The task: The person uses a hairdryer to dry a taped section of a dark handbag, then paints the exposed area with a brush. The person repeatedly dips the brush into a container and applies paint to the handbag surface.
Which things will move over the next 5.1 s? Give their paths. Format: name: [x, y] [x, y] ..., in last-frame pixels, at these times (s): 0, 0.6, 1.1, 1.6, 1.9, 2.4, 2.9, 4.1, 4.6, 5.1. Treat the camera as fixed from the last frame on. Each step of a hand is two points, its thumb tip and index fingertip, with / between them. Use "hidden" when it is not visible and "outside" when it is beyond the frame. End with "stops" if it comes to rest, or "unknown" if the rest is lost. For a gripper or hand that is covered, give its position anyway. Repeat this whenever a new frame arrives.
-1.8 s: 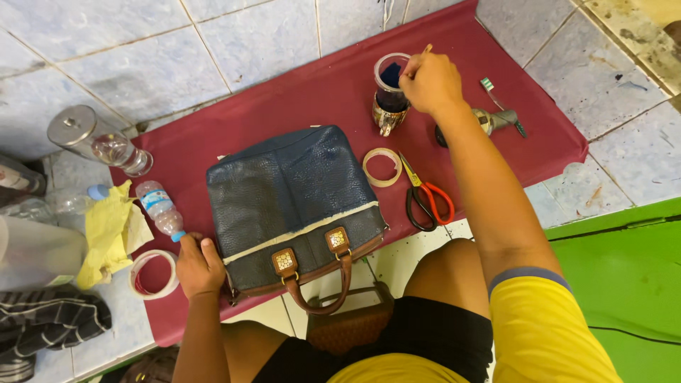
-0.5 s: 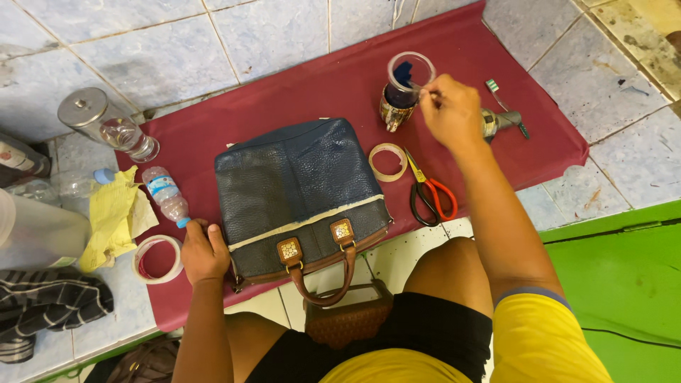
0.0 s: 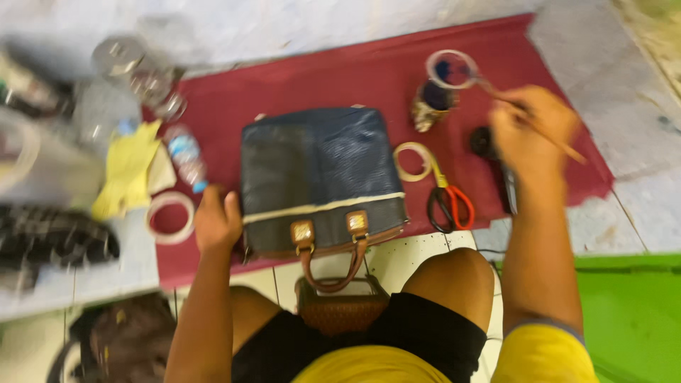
wooden-handled paintbrush: [518, 112] [394, 179] [401, 173] [382, 162] [381, 156] [396, 181] [400, 194] [389, 227] [385, 226] [395, 226]
right hand: [510, 114]/[500, 107] [377, 173]/[378, 171] [381, 164]/[380, 173] [368, 159]/[368, 159] [364, 150]/[363, 152] [369, 178]/[369, 185] [378, 191]/[378, 195] [363, 222]/[364, 229] [358, 219]/[359, 227] [372, 221]/[375, 226]

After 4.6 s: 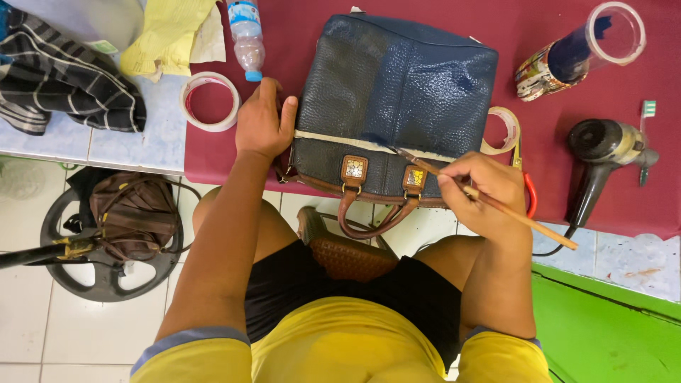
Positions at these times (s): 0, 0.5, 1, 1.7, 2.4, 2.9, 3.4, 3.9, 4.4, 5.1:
wooden-handled paintbrush: [477, 195] [483, 198] [478, 138] [486, 120] [476, 110] [481, 118] [479, 152] [483, 174] [489, 189] [473, 194]
right hand: [444, 175]/[444, 185] [455, 182]/[458, 190] [456, 126]/[458, 129] [463, 106]/[463, 108] [456, 97]/[455, 99] [454, 105]/[453, 109] [450, 140]/[448, 142] [449, 165]/[450, 172] [454, 174]/[454, 179] [439, 179]/[437, 183]

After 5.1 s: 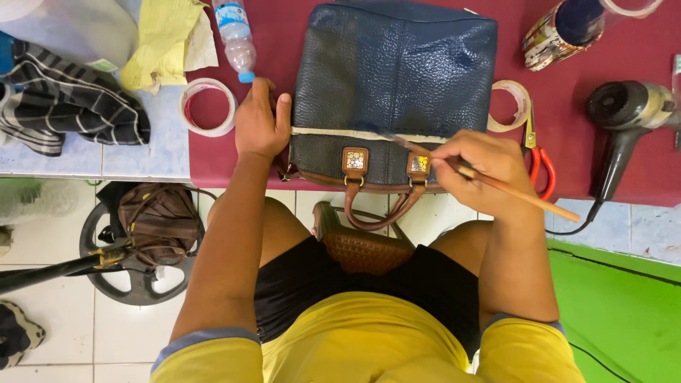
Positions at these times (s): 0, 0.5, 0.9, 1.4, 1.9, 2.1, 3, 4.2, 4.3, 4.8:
wooden-handled paintbrush: [475, 174] [496, 177] [466, 103] [468, 97] [442, 103] [437, 103] [475, 107] [470, 148] [477, 156] [477, 169]
right hand: [438, 162]/[436, 166] [454, 159]/[455, 164] [445, 91]/[445, 92] [438, 81]/[438, 88] [416, 88]/[416, 92] [413, 85]/[411, 91] [444, 100]/[441, 103] [437, 138]/[436, 145] [436, 149]/[436, 157] [430, 158]/[430, 165]

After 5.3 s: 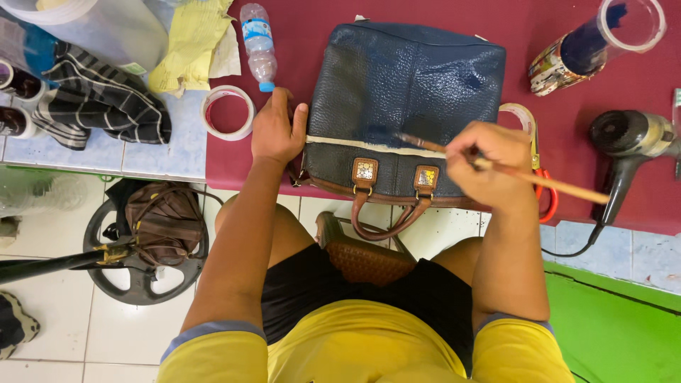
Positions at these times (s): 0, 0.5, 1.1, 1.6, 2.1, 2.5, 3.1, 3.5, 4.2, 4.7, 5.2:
wooden-handled paintbrush: [494, 166] [478, 150] [481, 151] [472, 168] [473, 178] [475, 182] [540, 206] outside outside [671, 59] [657, 65]
right hand: [447, 153]/[449, 162] [441, 141]/[443, 149] [440, 144]/[441, 150] [433, 163]/[437, 169] [428, 168]/[431, 175] [432, 171]/[436, 178] [491, 184]/[493, 196] outside [656, 32]/[642, 36] [652, 55]/[648, 54] [639, 55]/[639, 52]

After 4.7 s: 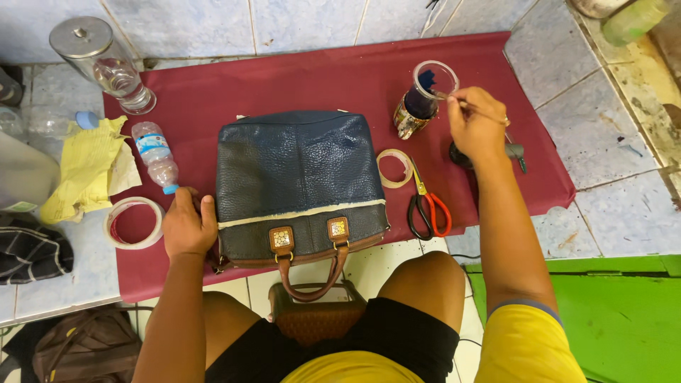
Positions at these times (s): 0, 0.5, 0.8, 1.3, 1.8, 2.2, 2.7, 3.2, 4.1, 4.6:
wooden-handled paintbrush: [466, 105] [460, 110] [466, 104] [450, 99] [477, 101] [473, 168] [351, 188] [338, 179] [351, 215] [322, 226]
right hand: [455, 104]/[452, 104] [447, 106]/[446, 104] [452, 105]/[453, 102] [444, 107]/[443, 105] [465, 103]/[466, 100] [486, 168]/[490, 167] [335, 182]/[333, 178] [321, 175]/[317, 181] [323, 213]/[323, 221] [298, 229]/[294, 232]

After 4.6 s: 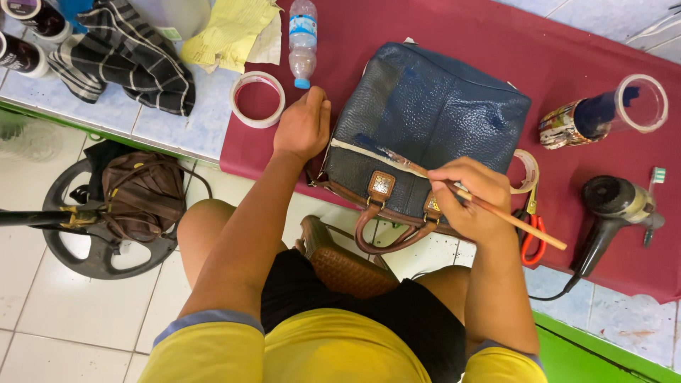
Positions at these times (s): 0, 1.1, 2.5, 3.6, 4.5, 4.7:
wooden-handled paintbrush: [464, 195] [496, 195] [507, 213] [426, 147] [430, 148] [425, 145]
left hand: [329, 108]/[324, 109] [326, 105]/[323, 106] [321, 113]/[322, 115] [330, 155]/[332, 142] stops
right hand: [433, 184]/[430, 186] [451, 179]/[452, 189] [484, 193]/[479, 195] [418, 149]/[419, 148] [412, 145]/[420, 143] [403, 141]/[412, 139]

